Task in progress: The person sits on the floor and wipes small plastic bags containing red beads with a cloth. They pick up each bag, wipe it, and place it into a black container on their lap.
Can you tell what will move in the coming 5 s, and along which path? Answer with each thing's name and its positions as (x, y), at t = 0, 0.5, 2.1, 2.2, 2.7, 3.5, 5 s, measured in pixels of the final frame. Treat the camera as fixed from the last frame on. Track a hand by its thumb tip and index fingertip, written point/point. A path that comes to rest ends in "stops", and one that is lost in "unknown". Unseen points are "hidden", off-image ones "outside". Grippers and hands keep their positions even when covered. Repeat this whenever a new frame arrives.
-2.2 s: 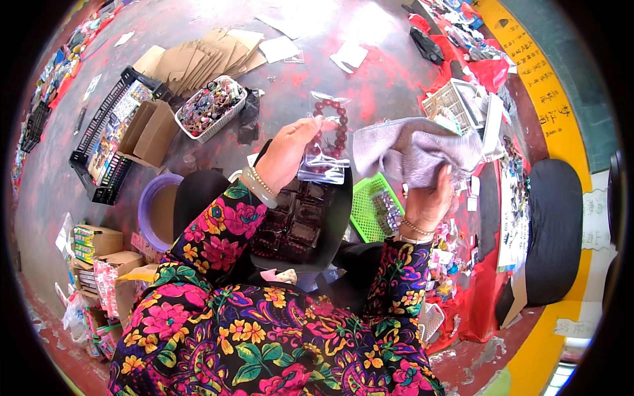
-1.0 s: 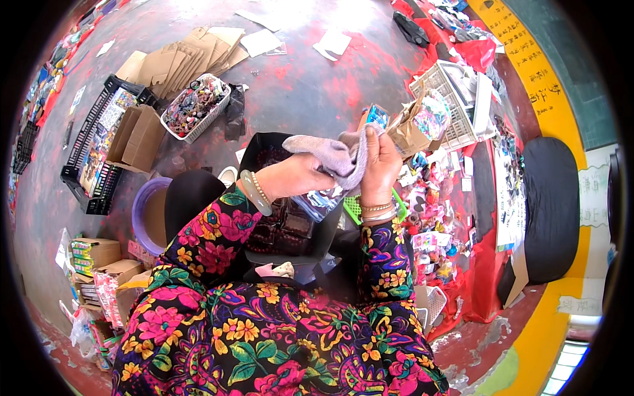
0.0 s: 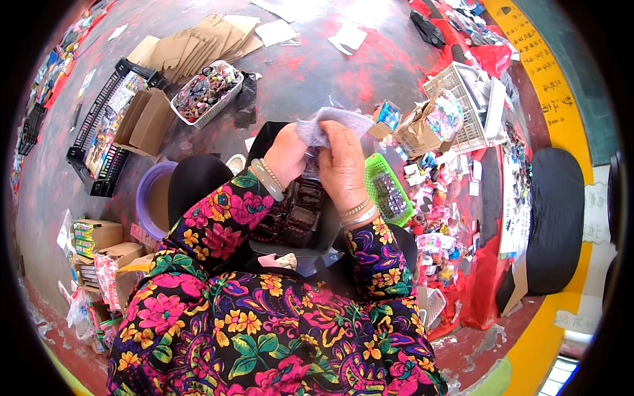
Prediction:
clear plastic bag with red bead bracelet: (313, 158) (308, 100) (252, 98) (255, 104) (250, 112) (291, 114) (340, 121)
light purple cloth: (332, 125) (334, 169) (294, 189) (291, 189) (288, 191) (360, 118) (358, 135)
left hand: (319, 119)/(330, 122) (291, 86)/(308, 95) (215, 70)/(238, 73) (219, 72)/(241, 74) (210, 82)/(226, 80) (282, 94)/(294, 83) (343, 106)/(349, 92)
right hand: (330, 148)/(326, 126) (351, 146)/(345, 143) (302, 165)/(297, 167) (300, 161)/(293, 163) (296, 162)/(289, 163) (384, 99)/(372, 95) (373, 111)/(363, 100)

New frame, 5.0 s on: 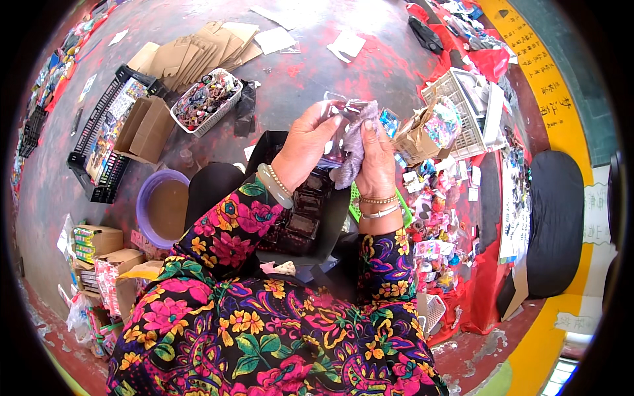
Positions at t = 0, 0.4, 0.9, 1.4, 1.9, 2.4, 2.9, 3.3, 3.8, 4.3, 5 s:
clear plastic bag with red bead bracelet: (337, 131) (344, 129) (339, 156) (346, 150) (324, 136) (326, 149) (331, 130) (334, 150) (332, 156) (329, 158) (328, 149)
light purple cloth: (355, 145) (374, 145) (360, 135) (387, 148) (378, 134) (339, 131) (323, 145) (361, 135) (348, 131) (342, 129) (348, 133)
left hand: (340, 116)/(346, 103) (340, 120)/(348, 114) (341, 141)/(345, 132) (348, 132)/(350, 106) (314, 99)/(343, 107) (324, 107)/(350, 109) (322, 104)/(353, 108) (343, 131)/(359, 116) (346, 143)/(359, 123) (345, 142)/(356, 121) (329, 111)/(351, 109)
right hand: (369, 121)/(360, 110) (398, 124)/(381, 117) (358, 128)/(363, 126) (420, 124)/(405, 121) (394, 125)/(399, 110) (340, 132)/(342, 119) (329, 150)/(329, 136) (369, 130)/(370, 122) (365, 137)/(359, 123) (352, 142)/(347, 127) (345, 128)/(348, 119)

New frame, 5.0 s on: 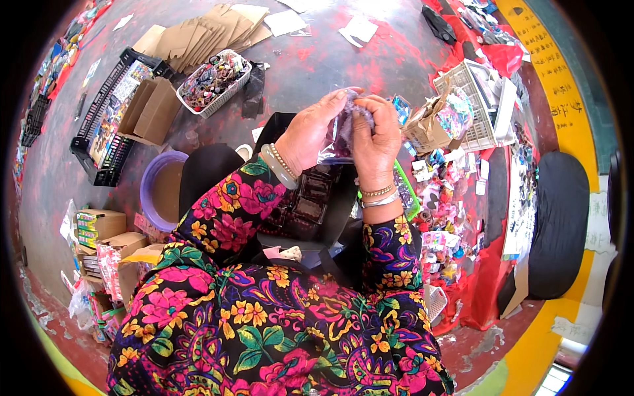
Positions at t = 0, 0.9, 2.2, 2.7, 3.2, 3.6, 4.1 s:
clear plastic bag with red bead bracelet: (338, 133) (324, 102) (298, 90) (337, 124) (403, 97) (326, 163) (324, 176)
light purple cloth: (359, 117) (377, 154) (315, 136) (348, 177) (357, 134) (266, 66) (268, 83)
left hand: (340, 93)/(363, 92) (302, 65)/(339, 67) (274, 61)/(307, 58) (333, 89)/(358, 96) (344, 117)/(348, 116) (264, 55)/(262, 44) (256, 67)/(258, 56)
right hand: (356, 112)/(360, 103) (388, 129)/(383, 125) (320, 141)/(318, 115) (352, 123)/(343, 117) (420, 103)/(406, 96) (331, 161)/(328, 164) (328, 172)/(325, 171)

